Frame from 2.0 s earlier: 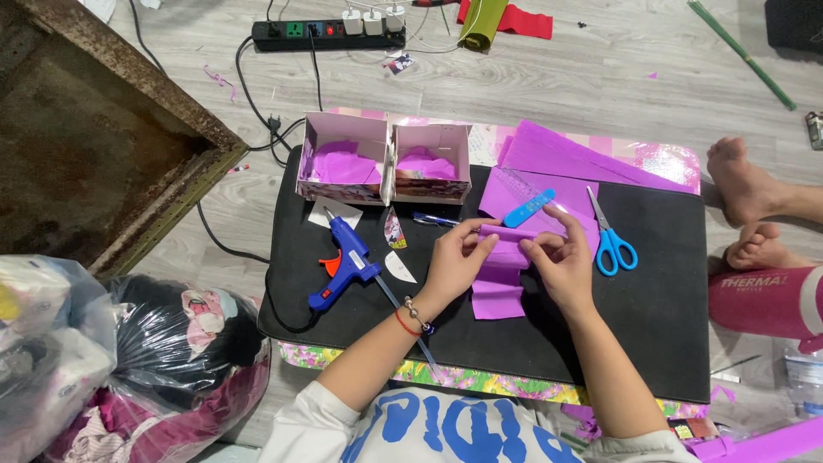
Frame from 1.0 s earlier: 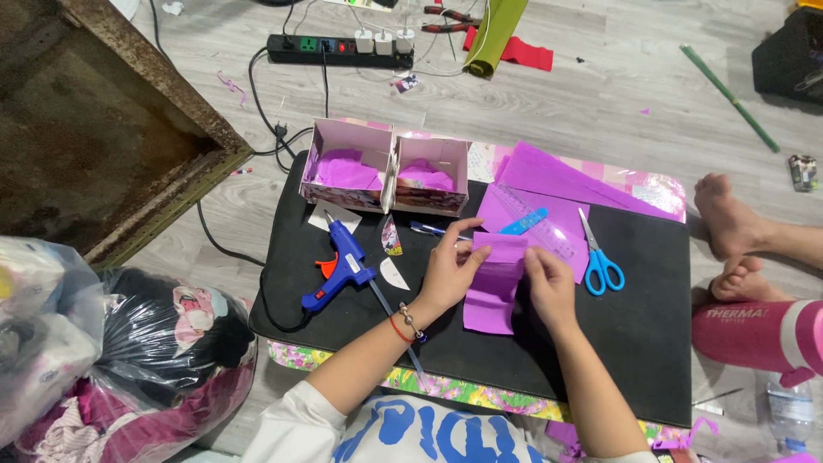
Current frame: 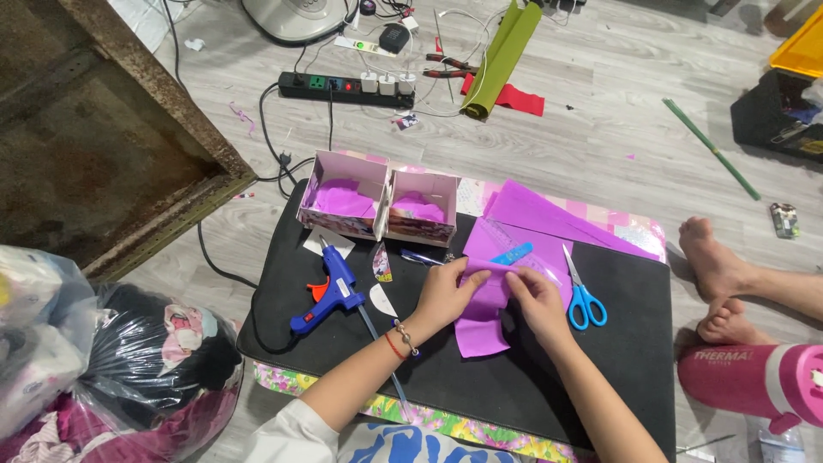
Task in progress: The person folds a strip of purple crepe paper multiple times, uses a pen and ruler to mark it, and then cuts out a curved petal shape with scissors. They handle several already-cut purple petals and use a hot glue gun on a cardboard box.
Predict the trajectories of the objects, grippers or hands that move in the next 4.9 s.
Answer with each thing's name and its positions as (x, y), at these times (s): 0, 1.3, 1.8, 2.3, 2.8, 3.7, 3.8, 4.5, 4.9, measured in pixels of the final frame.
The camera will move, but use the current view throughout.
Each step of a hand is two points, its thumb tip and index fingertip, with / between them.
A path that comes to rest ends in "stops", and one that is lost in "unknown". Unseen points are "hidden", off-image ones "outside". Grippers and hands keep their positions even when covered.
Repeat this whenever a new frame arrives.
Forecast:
purple crepe paper strip: (485, 301) (479, 300) (477, 301) (472, 300) (483, 303) (507, 288) (509, 286) (500, 292) (499, 289)
left hand: (492, 273)/(484, 276) (481, 287)/(483, 267) (478, 287)/(483, 257) (481, 276)/(471, 249) (478, 270)/(476, 256) (490, 299)/(482, 289) (493, 304)/(487, 294) (488, 298)/(482, 287) (488, 298)/(484, 280)
right hand: (509, 275)/(502, 273) (500, 285)/(500, 291) (497, 285)/(494, 284) (492, 289)/(491, 286) (498, 300)/(494, 299) (507, 304)/(515, 305) (493, 302)/(501, 302) (509, 295)/(509, 301) (499, 298)/(501, 299)

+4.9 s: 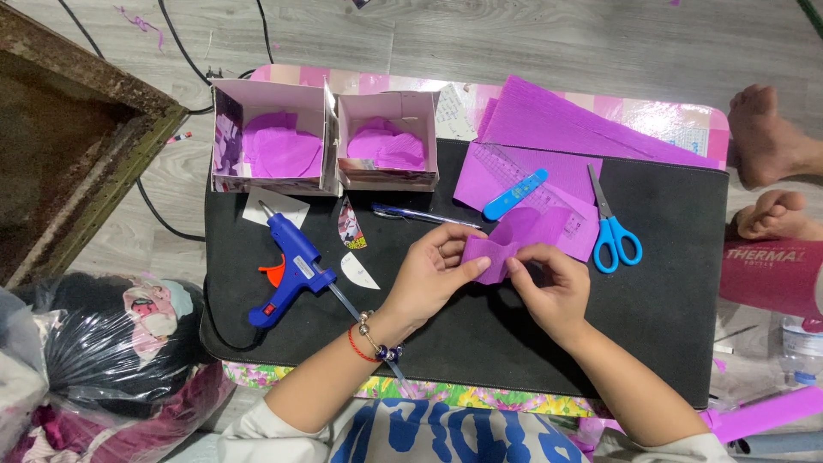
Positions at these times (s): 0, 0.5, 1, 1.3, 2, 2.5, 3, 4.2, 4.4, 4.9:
purple crepe paper strip: (504, 247) (507, 246) (502, 251) (503, 252) (507, 263) (510, 287) (513, 276) (520, 283) stops
left hand: (490, 262)/(483, 237) (490, 261)/(491, 242) (489, 260)/(477, 244) (483, 256)/(472, 242) (497, 277)/(496, 243) (499, 283)/(496, 254) (495, 275)/(486, 250) (495, 274)/(500, 244) (496, 276)/(492, 245) (491, 277)/(489, 254)
right hand: (504, 258)/(507, 259) (505, 255)/(511, 258) (506, 258)/(511, 261) (507, 257)/(512, 257) (512, 291)/(551, 229) (529, 290)/(542, 284) (525, 261)/(525, 252) stops

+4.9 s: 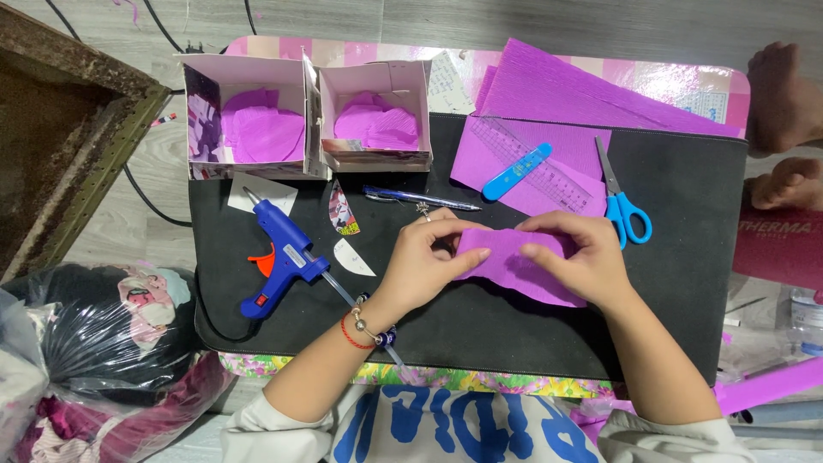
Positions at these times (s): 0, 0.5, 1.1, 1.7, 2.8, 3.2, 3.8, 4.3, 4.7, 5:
purple crepe paper strip: (514, 262) (510, 258) (510, 260) (514, 258) (503, 296) (508, 303) (518, 304) (518, 307) (526, 335) (503, 339)
left hand: (486, 255)/(484, 231) (486, 242)/(488, 228) (486, 238)/(487, 227) (485, 236)/(497, 245) (518, 343)/(510, 322) (495, 333)/(498, 319) (506, 343)/(504, 325) (503, 344)/(505, 327) (493, 353)/(497, 344) (473, 333)/(481, 330)
right hand: (522, 243)/(521, 229) (519, 247)/(520, 237) (524, 244)/(523, 239) (531, 257)/(534, 256) (521, 329)/(523, 319) (517, 347)/(512, 334) (534, 345)/(523, 336) (533, 348)/(522, 344) (516, 368)/(520, 312) (512, 344)/(514, 337)

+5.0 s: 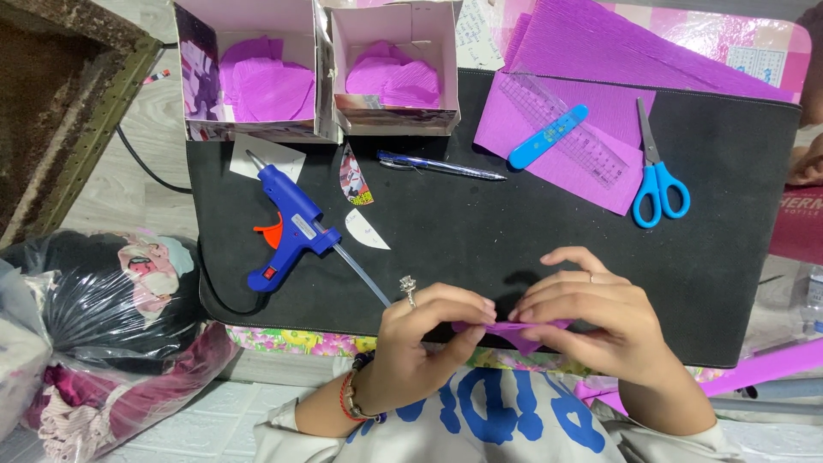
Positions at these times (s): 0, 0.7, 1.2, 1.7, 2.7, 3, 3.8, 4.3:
purple crepe paper strip: (512, 332) (507, 336) (515, 335) (512, 352) (513, 357) (514, 349) (507, 342) (502, 343)
left hand: (480, 326)/(488, 322) (496, 375)/(480, 362) (479, 377)/(478, 363) (499, 367)/(513, 342) (503, 383)/(511, 353) (501, 377)/(511, 357) (509, 378)/(521, 359) (505, 375)/(512, 366)
right hand: (522, 336)/(524, 328) (550, 348)/(544, 334) (556, 352)/(546, 344) (539, 354)/(532, 344) (540, 368)/(527, 358) (545, 365)/(528, 364) (530, 369)/(534, 353) (529, 368)/(533, 358)

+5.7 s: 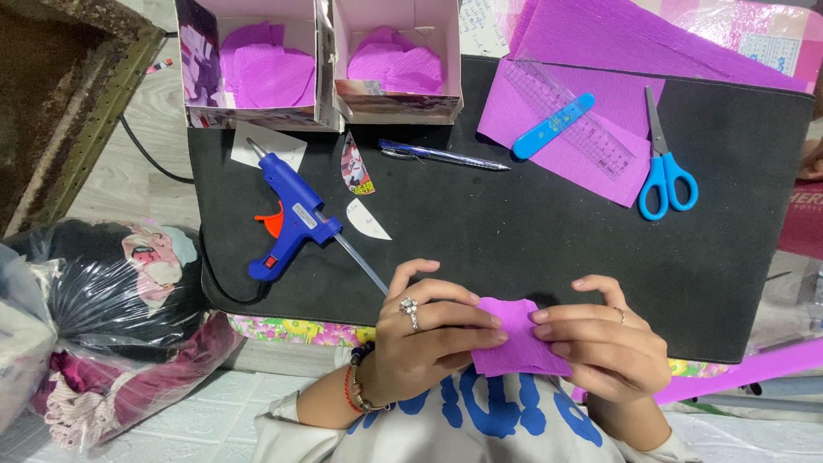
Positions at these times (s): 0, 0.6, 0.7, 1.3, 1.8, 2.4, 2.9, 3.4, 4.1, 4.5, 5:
purple crepe paper strip: (518, 340) (520, 332) (519, 325) (525, 319) (519, 317) (510, 314) (504, 296) (494, 328) (496, 318) (493, 318) (479, 283)
left hand: (493, 340)/(503, 336) (500, 338)/(495, 317) (503, 331)/(489, 316) (511, 315)/(504, 309) (514, 309)/(502, 314) (510, 350)/(501, 260) (488, 307)/(484, 323) (488, 326)/(481, 332) (491, 310)/(483, 317) (513, 317)/(490, 327) (491, 291)/(485, 272)
right hand: (562, 365)/(555, 353) (550, 327)/(556, 322) (554, 318)/(560, 314) (568, 303)/(546, 296) (560, 302)/(537, 292) (540, 300)/(547, 298) (531, 306)/(539, 308) (513, 301)/(510, 311) (520, 299)/(513, 299) (527, 293)/(512, 292) (636, 205)/(653, 210)

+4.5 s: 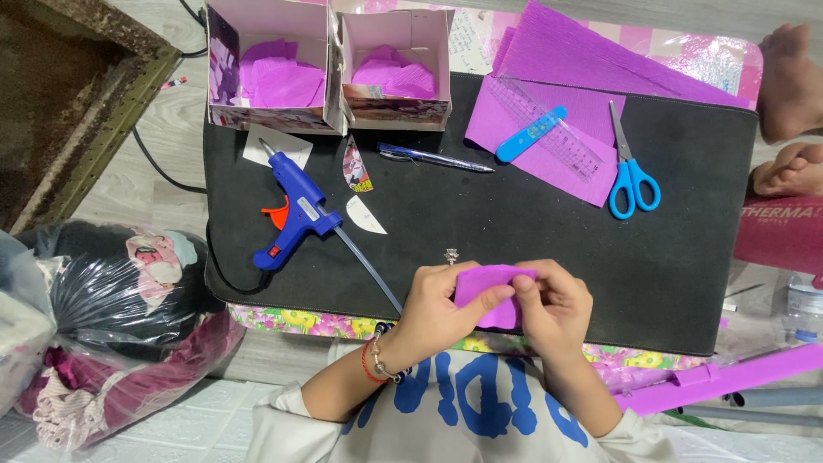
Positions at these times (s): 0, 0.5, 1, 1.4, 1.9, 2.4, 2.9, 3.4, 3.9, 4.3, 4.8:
purple crepe paper strip: (492, 295) (479, 264) (468, 216) (476, 226) (479, 222) stops
blue-handled scissors: (628, 167) (627, 168) (650, 174) (537, 329) (507, 294) (505, 283) stops
left hand: (511, 288)/(490, 301) (491, 267)/(485, 256) (481, 211)/(473, 217) (488, 223)/(478, 230) (491, 220)/(481, 225) (487, 218)/(475, 221) (488, 217)/(472, 225) (488, 217)/(477, 218) (487, 216)/(477, 217) (488, 211)/(464, 226) (490, 212)/(473, 221)
right hand: (523, 272)/(509, 275) (618, 205)/(633, 209) (656, 204)/(670, 198) (527, 349)/(524, 317) (510, 326)/(480, 306) (504, 314)/(486, 301) (508, 315)/(490, 298) (504, 318)/(490, 302) (500, 312)/(494, 304) stops

